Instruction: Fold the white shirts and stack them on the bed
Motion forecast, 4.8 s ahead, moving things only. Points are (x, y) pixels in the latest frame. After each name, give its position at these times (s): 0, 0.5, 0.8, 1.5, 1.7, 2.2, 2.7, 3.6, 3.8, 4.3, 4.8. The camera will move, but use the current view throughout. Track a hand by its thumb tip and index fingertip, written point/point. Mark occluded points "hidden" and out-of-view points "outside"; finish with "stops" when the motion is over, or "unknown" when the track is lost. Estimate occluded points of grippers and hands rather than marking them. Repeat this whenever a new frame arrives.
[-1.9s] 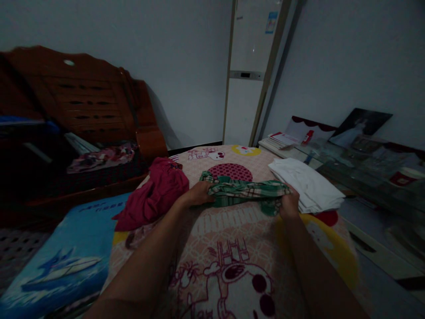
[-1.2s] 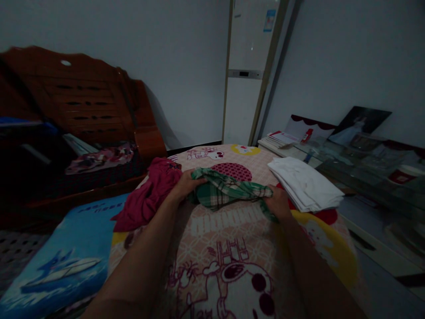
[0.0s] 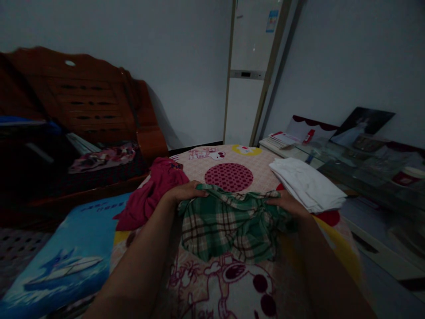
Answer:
green plaid shirt: (232, 222) (229, 204) (227, 204) (225, 196) (225, 195) (229, 194) (227, 190) (234, 185) stops
left hand: (208, 197)/(209, 198) (195, 175)/(189, 165) (194, 181)/(193, 174) (192, 174)/(187, 161) (194, 176)/(194, 168) (221, 185)/(220, 188) (244, 219)/(242, 217) (185, 184)/(193, 177) (181, 182)/(186, 176) (191, 178)/(193, 177) (191, 177)/(194, 173)
right hand: (266, 202)/(264, 198) (263, 183)/(266, 176) (252, 184)/(257, 184) (260, 176)/(260, 167) (260, 190)/(259, 192) (276, 189)/(275, 193) (292, 186)/(292, 187) (310, 187)/(308, 187) (313, 189)/(311, 188) (249, 203)/(248, 207) (246, 206)/(243, 208)

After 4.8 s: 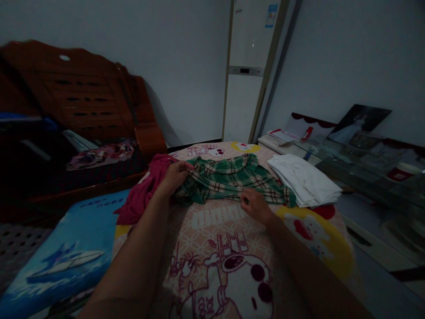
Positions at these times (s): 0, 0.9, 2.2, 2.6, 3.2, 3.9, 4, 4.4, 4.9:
green plaid shirt: (231, 179) (227, 196) (224, 196) (223, 196) (228, 193) (223, 189) (223, 189) (221, 191) (222, 193)
left hand: (191, 173)/(194, 169) (200, 179)/(200, 183) (177, 168)/(178, 164) (178, 167)/(180, 161) (222, 165)/(224, 165) (249, 209)/(248, 206) (251, 224)/(251, 215) (251, 221)/(253, 223) (248, 230)/(250, 231)
right hand: (244, 200)/(242, 203) (248, 211)/(246, 213) (262, 213)/(264, 215) (258, 195)/(258, 200) (253, 197)/(255, 201) (259, 193)/(258, 196) (267, 189)/(265, 191) (279, 190)/(277, 186) (278, 192)/(278, 193)

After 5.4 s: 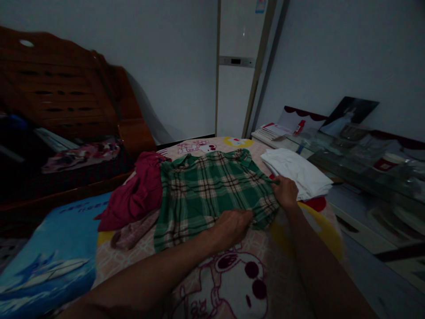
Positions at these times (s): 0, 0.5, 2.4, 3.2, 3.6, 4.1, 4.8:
green plaid shirt: (214, 191) (219, 194) (222, 195) (221, 191) (229, 193) (231, 194) (234, 196)
left hand: (246, 223)/(250, 225) (254, 243)/(260, 243) unknown
right hand: (274, 182)/(274, 180) (276, 176)/(277, 173) (250, 156)/(249, 151) (279, 189)/(279, 187) (295, 191)/(296, 190) (225, 231)/(226, 233) (206, 242)/(209, 246)

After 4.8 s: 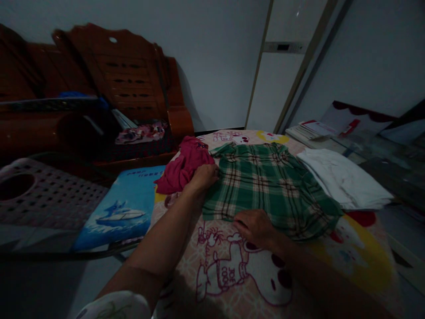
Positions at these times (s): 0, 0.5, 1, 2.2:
left hand: (216, 178)/(217, 171) (217, 178)/(220, 170) (219, 181)/(223, 170) (229, 192)/(239, 180)
right hand: (235, 223)/(237, 227) (241, 215)/(242, 220) (242, 211)/(244, 216) (246, 190)/(243, 190)

